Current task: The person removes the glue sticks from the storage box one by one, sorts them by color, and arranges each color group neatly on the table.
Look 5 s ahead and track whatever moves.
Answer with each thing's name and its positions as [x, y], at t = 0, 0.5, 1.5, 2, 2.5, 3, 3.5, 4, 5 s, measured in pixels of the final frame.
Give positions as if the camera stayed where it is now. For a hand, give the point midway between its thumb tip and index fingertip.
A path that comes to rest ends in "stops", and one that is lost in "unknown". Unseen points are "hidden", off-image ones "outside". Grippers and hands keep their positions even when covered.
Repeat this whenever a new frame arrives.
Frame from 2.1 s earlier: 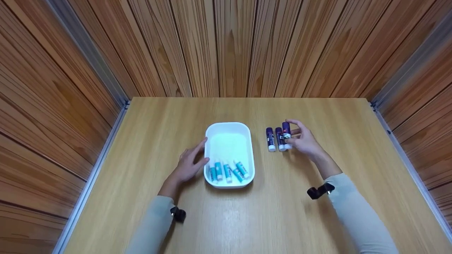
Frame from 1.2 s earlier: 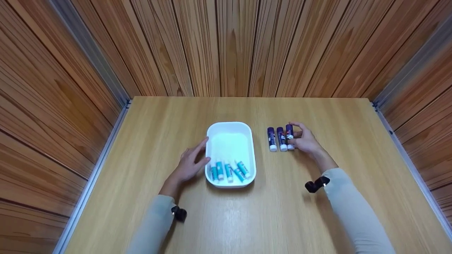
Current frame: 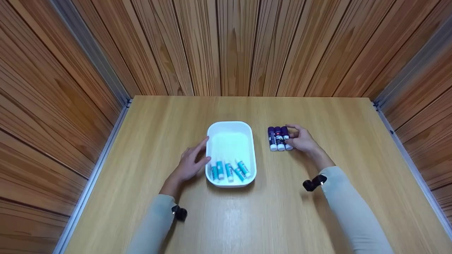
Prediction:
right hand: [290, 133] [290, 133] [289, 130] [278, 133] [258, 137] [239, 142] [230, 152] [226, 160] [222, 164]

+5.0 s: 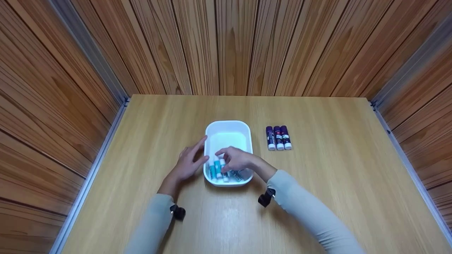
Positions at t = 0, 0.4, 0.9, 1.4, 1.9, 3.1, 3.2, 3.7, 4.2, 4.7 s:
teal and white glue stick: [218, 168] [218, 172] [219, 172] [221, 174] [220, 177] [220, 156] [220, 155] [225, 152] [238, 147] [256, 150]
right hand: [220, 163] [219, 167] [220, 168] [220, 170] [219, 176] [218, 150] [218, 149] [223, 145] [238, 141] [255, 143]

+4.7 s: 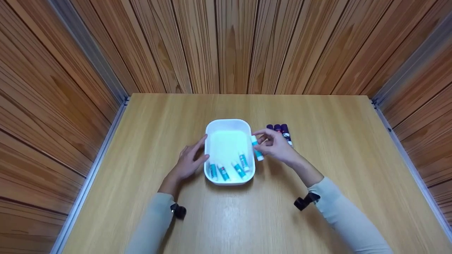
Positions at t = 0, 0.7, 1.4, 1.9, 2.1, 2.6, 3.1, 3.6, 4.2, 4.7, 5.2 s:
teal and white glue stick: [257, 148] [275, 157] [275, 165] stops
right hand: [256, 142] [274, 151] [275, 159] [275, 159] [275, 160] [275, 159] [270, 152] [251, 149] [228, 157] [222, 168] [222, 170]

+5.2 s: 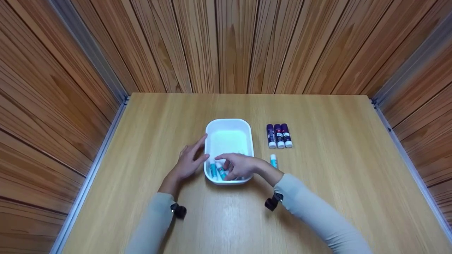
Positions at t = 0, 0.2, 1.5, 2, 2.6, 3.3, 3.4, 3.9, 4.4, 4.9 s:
teal and white glue stick: [222, 171] [222, 171] [221, 167] [228, 161] [243, 152] [267, 146] [270, 147] [282, 158] [283, 165] [282, 165]
right hand: [222, 170] [223, 171] [222, 168] [228, 161] [243, 153] [267, 145] [270, 145] [282, 157] [283, 164] [282, 164]

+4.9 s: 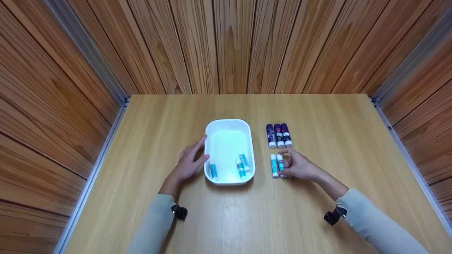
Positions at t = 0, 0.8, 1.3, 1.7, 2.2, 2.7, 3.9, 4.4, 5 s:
teal and white glue stick: [244, 161] [244, 161] [244, 161] [244, 161] [244, 161] hidden [229, 174] stops
teal and white glue stick: [241, 169] [241, 169] [241, 169] [241, 169] [241, 169] [241, 169] [232, 179] stops
right hand: [282, 164] [284, 151] [267, 146] [249, 147] [232, 152] [226, 155] [226, 170] [227, 175] [227, 178]

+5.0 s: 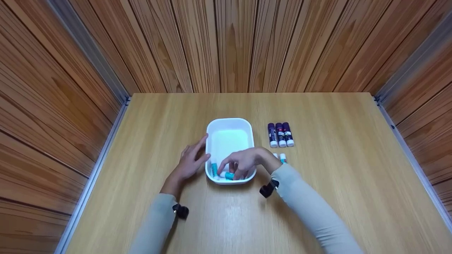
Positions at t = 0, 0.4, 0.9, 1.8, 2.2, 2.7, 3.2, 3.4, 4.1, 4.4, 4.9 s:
teal and white glue stick: [230, 176] [230, 175] [229, 168] [250, 160] [260, 158] [275, 152] [289, 155] [290, 159] [289, 163] stops
right hand: [229, 177] [230, 176] [229, 170] [250, 162] [260, 158] [275, 151] [290, 154] [291, 156] [289, 160] stops

